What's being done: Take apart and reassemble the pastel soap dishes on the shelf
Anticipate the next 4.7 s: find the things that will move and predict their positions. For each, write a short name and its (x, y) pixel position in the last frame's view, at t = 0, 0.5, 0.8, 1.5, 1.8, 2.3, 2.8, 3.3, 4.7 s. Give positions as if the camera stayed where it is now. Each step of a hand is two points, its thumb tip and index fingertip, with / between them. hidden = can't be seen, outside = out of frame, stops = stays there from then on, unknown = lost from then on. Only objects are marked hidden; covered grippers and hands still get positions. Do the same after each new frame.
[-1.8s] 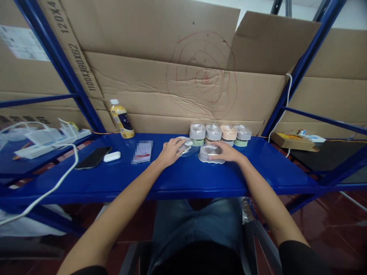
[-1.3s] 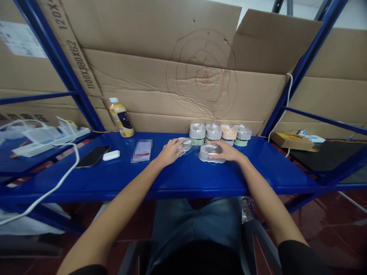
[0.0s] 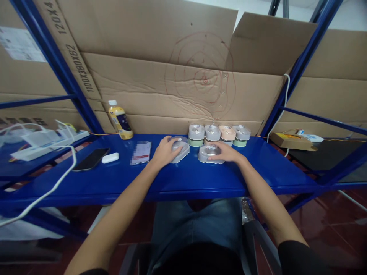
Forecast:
gray soap dish: (179, 150) (180, 151) (180, 151) (198, 165) (198, 165) (196, 165) (173, 147) (179, 142) (170, 141)
gray soap dish: (210, 154) (209, 155) (209, 154) (200, 153) (199, 152) (196, 153) (169, 138) (177, 131) (168, 131)
gray and green soap dish stack: (196, 135) (196, 135) (196, 135) (196, 135) (196, 135) (196, 135) (196, 135) (196, 135) (184, 135)
gray soap dish: (212, 132) (212, 132) (212, 132) (212, 132) (212, 132) (212, 132) (212, 132) (212, 132) (200, 131)
peach soap dish: (211, 142) (211, 142) (211, 142) (211, 142) (211, 142) (211, 142) (211, 142) (211, 142) (200, 143)
peach soap dish: (228, 133) (228, 133) (228, 133) (228, 133) (228, 133) (228, 133) (228, 133) (228, 133) (216, 132)
gray soap dish: (227, 143) (227, 143) (227, 143) (227, 143) (227, 143) (227, 143) (227, 143) (227, 143) (215, 143)
gray soap dish: (242, 133) (242, 133) (242, 133) (242, 133) (242, 133) (242, 133) (242, 133) (241, 132) (231, 131)
green soap dish: (240, 143) (240, 143) (240, 143) (240, 143) (240, 143) (240, 143) (240, 143) (240, 142) (228, 142)
left hand: (182, 148)/(179, 141) (182, 152)/(179, 143) (181, 155)/(180, 144) (194, 169)/(196, 146) (194, 169)/(195, 144) (192, 167)/(188, 144) (176, 147)/(160, 138) (178, 133)/(170, 132) (164, 131)/(158, 133)
right hand: (208, 160)/(208, 146) (210, 164)/(207, 146) (212, 164)/(207, 144) (203, 164)/(201, 138) (202, 164)/(201, 139) (206, 158)/(205, 136) (255, 130)/(257, 130) (247, 131)/(246, 132) (225, 138)/(239, 128)

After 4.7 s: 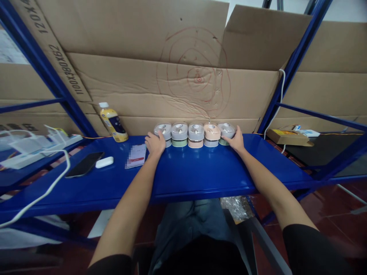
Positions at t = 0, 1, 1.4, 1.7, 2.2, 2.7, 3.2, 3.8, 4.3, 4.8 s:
gray soap dish: (227, 130) (197, 157) (199, 159) (200, 160) (186, 147) (193, 151) (200, 157) (201, 157) (203, 158) (206, 160)
clear soap dish lid: hidden (198, 154) (199, 155) (218, 142) (226, 143) (225, 142) (202, 151) (202, 154) (204, 153) (208, 156)
left hand: (158, 132)/(153, 134) (196, 168)/(196, 145) (201, 172)/(200, 144) (201, 168)/(202, 152) (183, 148)/(183, 150) (190, 155)/(191, 152) (200, 168)/(194, 142) (203, 168)/(195, 140) (203, 170)/(197, 141) (200, 172)/(196, 147)
right hand: (222, 137)/(235, 127) (211, 167)/(200, 146) (201, 171)/(195, 148) (213, 148)/(209, 141) (218, 145)/(216, 143) (219, 142)/(217, 141) (205, 163)/(199, 145) (203, 167)/(193, 148) (206, 168)/(197, 148) (215, 171)/(205, 150)

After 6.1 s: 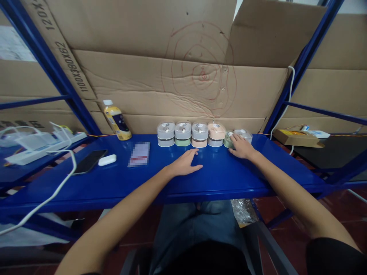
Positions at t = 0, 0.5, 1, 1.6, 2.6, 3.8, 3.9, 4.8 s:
green soap dish: (229, 140) (224, 156) (204, 161) (204, 159) (203, 161) (201, 161) (202, 160) (206, 161)
clear soap dish lid: hidden (223, 151) (226, 142) (233, 139) (207, 158) stops
left hand: (202, 166)/(200, 152) (205, 173)/(200, 146) (204, 166)/(205, 161) (204, 167)/(203, 158) (205, 174)/(204, 144) (205, 176)/(203, 143) (205, 176)/(203, 143) (204, 175)/(203, 146)
right hand: (229, 149)/(229, 137) (217, 159)/(219, 142) (219, 147)/(222, 134) (224, 143)/(226, 132) (205, 171)/(196, 153) (202, 171)/(194, 153) (202, 170)/(194, 152) (213, 173)/(203, 152)

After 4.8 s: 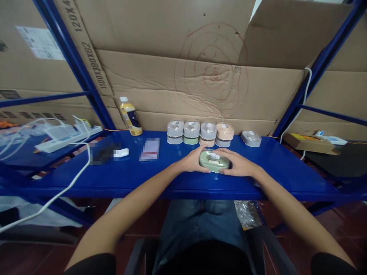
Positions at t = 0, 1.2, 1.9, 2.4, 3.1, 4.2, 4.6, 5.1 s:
peach soap dish: (225, 131) (225, 131) (229, 131) (212, 161) (202, 138) (215, 161) (218, 159) (253, 130)
green soap dish: (214, 160) (237, 138) stops
clear soap dish lid: hidden hidden (232, 126) (219, 151) (242, 138) (215, 158) (218, 156) hidden
left hand: (211, 174)/(211, 146) (209, 164)/(209, 152) (211, 161)/(207, 144) (210, 173)/(212, 147) (198, 143)/(199, 146) (210, 175)/(211, 148) (211, 169)/(208, 144) (208, 159)/(205, 144)
right hand: (220, 173)/(212, 152) (234, 135)/(237, 130) (235, 131)/(237, 124) (227, 159)/(221, 146) (242, 142)/(239, 133) (223, 173)/(213, 154) (221, 172)/(216, 151) (248, 131)/(259, 126)

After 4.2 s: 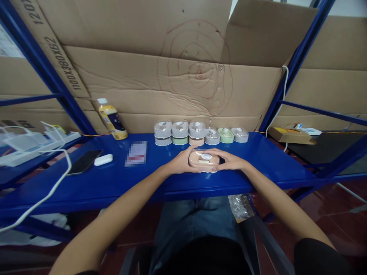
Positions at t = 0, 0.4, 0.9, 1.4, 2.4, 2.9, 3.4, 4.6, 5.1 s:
peach soap dish: (204, 160) (206, 158) (240, 126) stops
gray soap dish: (212, 137) (212, 137) (212, 137) (211, 136) (199, 161) (190, 137) (202, 157) stops
clear soap dish lid: hidden hidden hidden hidden (219, 136) (225, 134) (211, 146) (204, 154) (203, 156)
left hand: (201, 173)/(200, 146) (201, 168)/(198, 143) (198, 158)/(195, 143) (198, 158)/(195, 145) (200, 170)/(203, 156) (184, 138)/(188, 141) (202, 168)/(201, 145) (201, 171)/(195, 137) (201, 173)/(196, 138)
right hand: (214, 171)/(203, 152) (211, 170)/(206, 150) (236, 128)/(246, 122) (213, 138)/(214, 127) (211, 144)/(212, 130) (218, 137)/(221, 129) (212, 159)/(204, 139) (207, 168)/(194, 150) (205, 171)/(193, 152)

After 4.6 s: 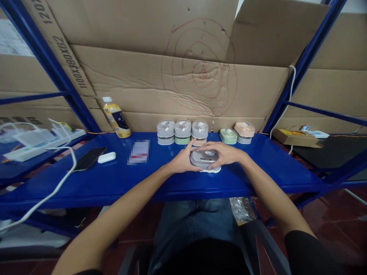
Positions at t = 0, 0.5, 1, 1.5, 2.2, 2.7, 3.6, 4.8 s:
gray soap dish: (200, 129) (200, 129) (200, 129) (200, 129) (199, 129) (206, 127) (201, 154) (203, 155)
gray soap dish: (205, 158) (204, 161) (208, 162) (216, 144) (214, 137) stops
left hand: (203, 172)/(198, 137) (203, 173)/(198, 138) (202, 171)/(200, 143) (198, 157)/(197, 147) (198, 157)/(197, 149) (193, 145)/(189, 137) (201, 167)/(200, 142) (201, 168)/(198, 144)
right hand: (209, 169)/(196, 151) (207, 172)/(195, 152) (213, 179)/(205, 152) (219, 153)/(217, 140) (193, 134)/(203, 125) (213, 131)/(213, 122) (204, 158)/(201, 139) (207, 162)/(200, 143)

